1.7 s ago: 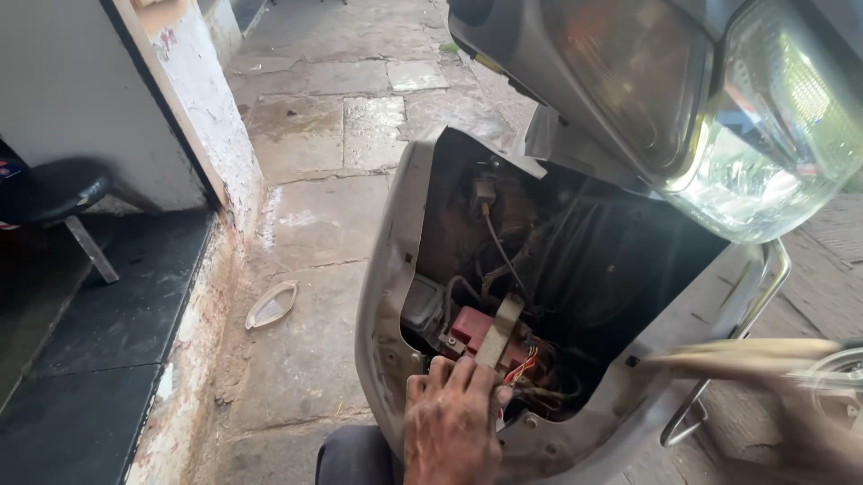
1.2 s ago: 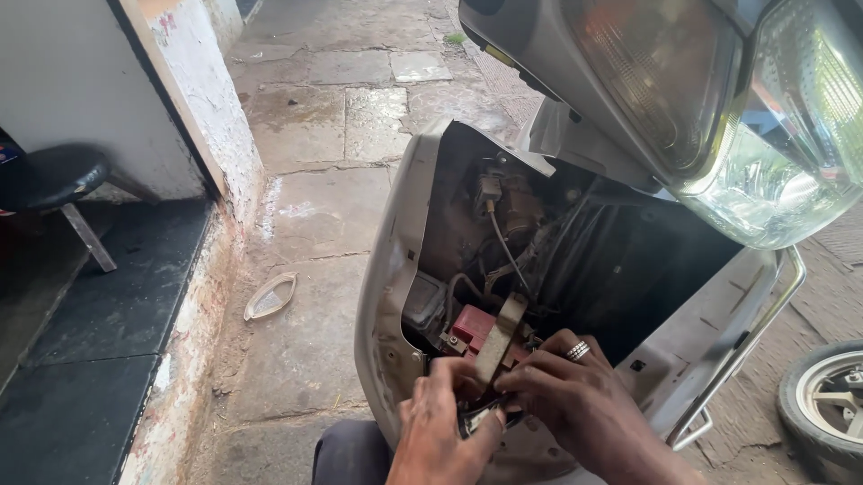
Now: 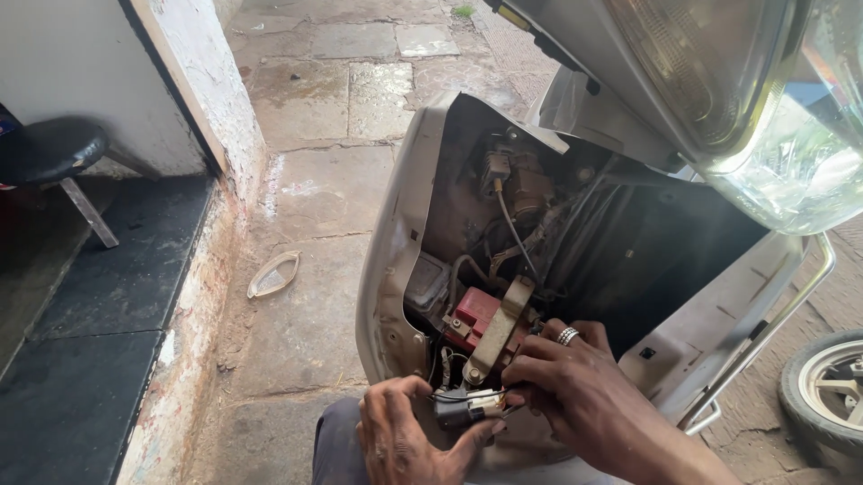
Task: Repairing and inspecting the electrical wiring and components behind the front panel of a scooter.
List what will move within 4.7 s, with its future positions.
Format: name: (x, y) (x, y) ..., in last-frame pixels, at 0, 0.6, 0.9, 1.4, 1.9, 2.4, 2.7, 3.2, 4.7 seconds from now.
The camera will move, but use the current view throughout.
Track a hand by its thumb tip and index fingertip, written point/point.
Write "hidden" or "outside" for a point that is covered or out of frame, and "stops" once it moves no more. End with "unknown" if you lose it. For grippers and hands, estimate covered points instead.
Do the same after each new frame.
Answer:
black relay with white connector and coloured wires: (467, 407) (479, 417) (471, 408) (482, 408) (497, 410) (513, 413) (503, 421) (491, 431) (617, 319)
left hand: (499, 423)/(424, 382) (506, 434)/(465, 385) (496, 428)/(459, 383) (506, 412)/(481, 382) (522, 356)/(504, 375) (524, 371)/(510, 400) (538, 390)/(518, 392) (493, 455)/(463, 413) (611, 345)/(601, 303)
right hand: (516, 404)/(506, 390) (510, 379)/(517, 378) (505, 389)/(522, 382) (602, 336)/(591, 321) (627, 377)/(630, 367) (596, 399)/(599, 389) (585, 404)/(590, 397) (550, 428)/(566, 408) (642, 327)/(619, 291)

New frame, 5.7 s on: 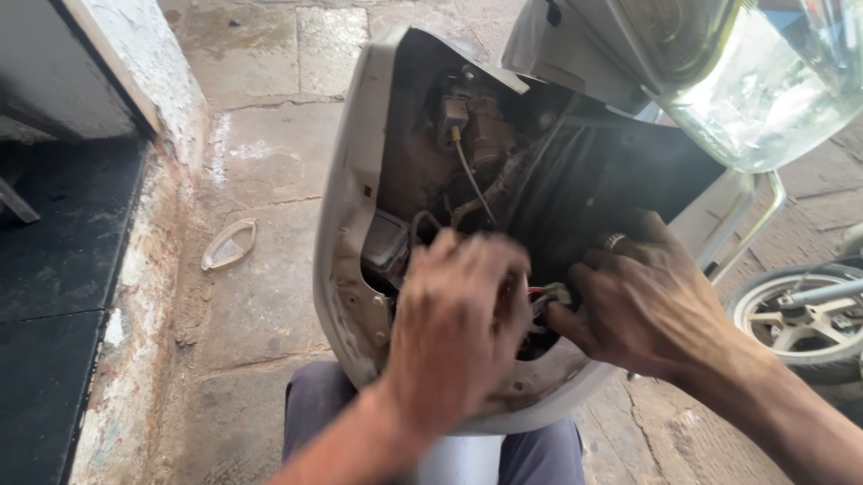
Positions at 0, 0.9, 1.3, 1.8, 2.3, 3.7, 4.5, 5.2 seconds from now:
black relay with white connector and coloured wires: (561, 295) (542, 300) (541, 303) (539, 305) (522, 312) hidden hidden (552, 283)
left hand: (530, 298)/(526, 267) (525, 315)/(528, 282) (529, 318)/(539, 298) (532, 338)/(510, 315) (512, 348)/(502, 331) (497, 51)/(506, 52) (567, 314)/(567, 278) (534, 304)/(531, 252)
right hand: (553, 305)/(602, 299) (545, 311)/(562, 303) (543, 326)/(566, 309) (536, 322)/(559, 305) (534, 337)/(534, 307) (615, 307)/(618, 269) (631, 289)/(634, 263) (557, 301)/(581, 271)

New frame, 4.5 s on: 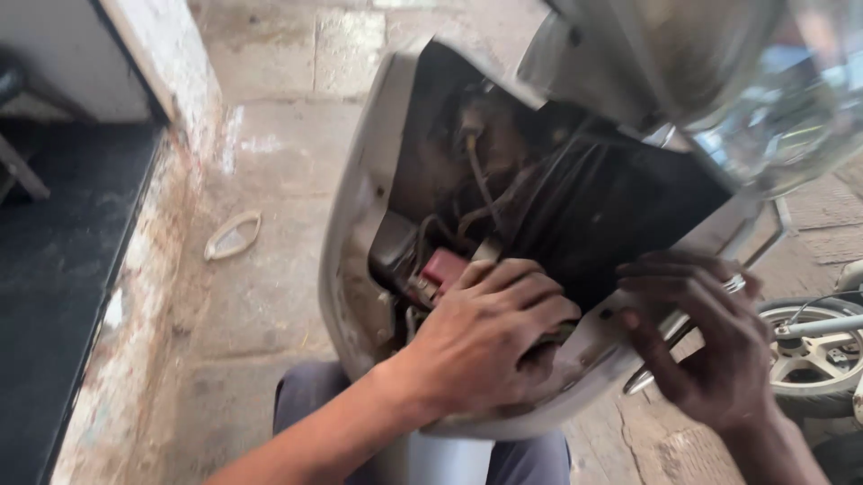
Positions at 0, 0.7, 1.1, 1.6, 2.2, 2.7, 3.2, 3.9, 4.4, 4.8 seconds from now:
left hand: (561, 335)/(564, 299) (529, 321)/(530, 270) (540, 324)/(522, 257) (487, 316)/(481, 278) (522, 357)/(514, 347) (529, 347)/(524, 337) (524, 345)/(525, 329) (491, 338)/(491, 321) (453, 324)/(452, 309) (445, 340)/(446, 319)
right hand: (625, 314)/(629, 288) (552, 319)/(577, 291) (550, 324)/(555, 293) (550, 335)/(544, 296) (566, 344)/(552, 293) (567, 333)/(545, 285) (559, 334)/(551, 290) (553, 342)/(548, 311) (513, 332)/(523, 319) (532, 332)/(534, 327)

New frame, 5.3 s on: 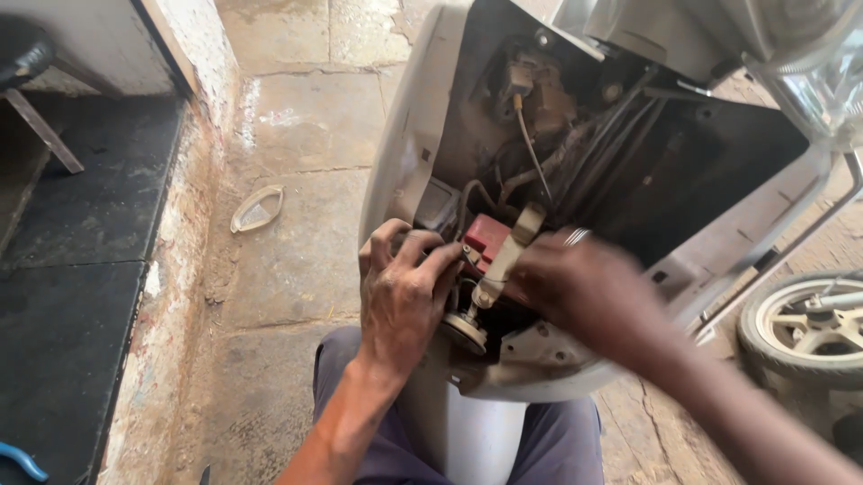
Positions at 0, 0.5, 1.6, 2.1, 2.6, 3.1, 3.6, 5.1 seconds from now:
left hand: (456, 262)/(452, 242) (450, 267)/(454, 247) (447, 297)/(456, 317) (505, 179)/(503, 165) (546, 169)/(521, 142) (530, 192)/(524, 154) (515, 165)/(520, 157) (526, 177)/(529, 160)
right hand: (516, 291)/(514, 277) (478, 291)/(484, 277) (529, 225)/(533, 209) (568, 154)/(562, 139) (557, 167)/(580, 131) (564, 150)/(577, 140) (554, 168)/(558, 155) (537, 184)/(550, 172)

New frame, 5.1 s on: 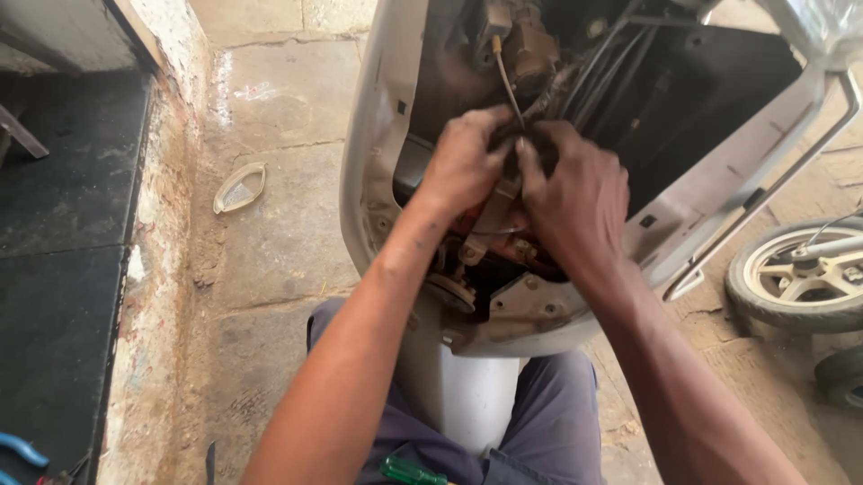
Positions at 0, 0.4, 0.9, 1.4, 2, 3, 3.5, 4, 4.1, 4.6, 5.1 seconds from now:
left hand: (513, 136)/(516, 117) (508, 114)/(507, 109) (479, 101)/(460, 77) (504, 135)/(498, 99) (501, 125)/(504, 124) (505, 116)/(504, 123) (495, 113)/(494, 119) (486, 115)/(487, 104) (497, 129)/(507, 113) (505, 149)/(515, 124) (363, 250)/(344, 220)
right hand: (525, 141)/(538, 128) (517, 148)/(525, 125) (539, 121)/(542, 108) (511, 150)/(520, 107) (521, 144)/(526, 123) (517, 146)/(542, 104) (509, 145)/(518, 110) (533, 137)/(541, 133) (533, 137)/(534, 129) (526, 163)/(523, 127) (407, 219)/(427, 150)

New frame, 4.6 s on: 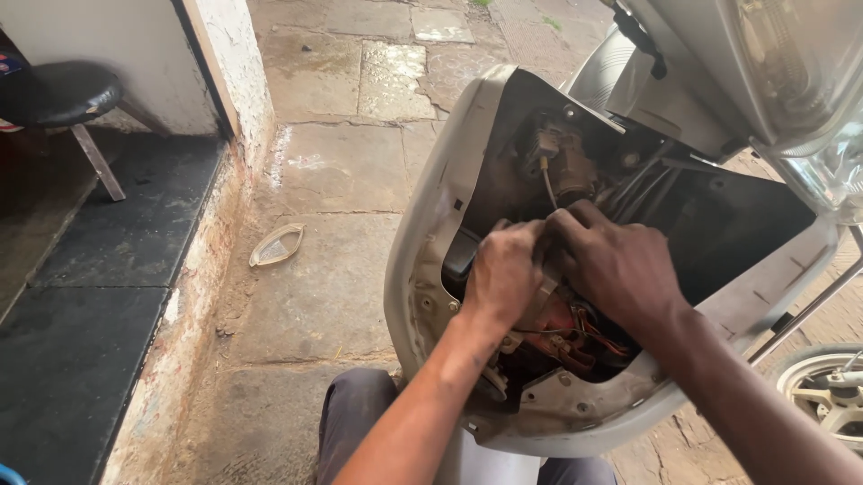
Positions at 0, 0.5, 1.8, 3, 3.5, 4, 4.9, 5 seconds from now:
screwdriver with green handle and yellow shaft: hidden hidden hidden hidden hidden (609, 194) (776, 195) (829, 201)
left hand: (540, 245)/(551, 224) (407, 320)/(392, 290) (538, 240)/(551, 221) (530, 224)/(538, 217) (486, 294)/(496, 290) (550, 279)/(556, 266) (598, 319)/(588, 287) (636, 282)/(619, 246)
right hand: (558, 260)/(558, 228) (446, 296)/(471, 237) (624, 220)/(624, 204) unknown

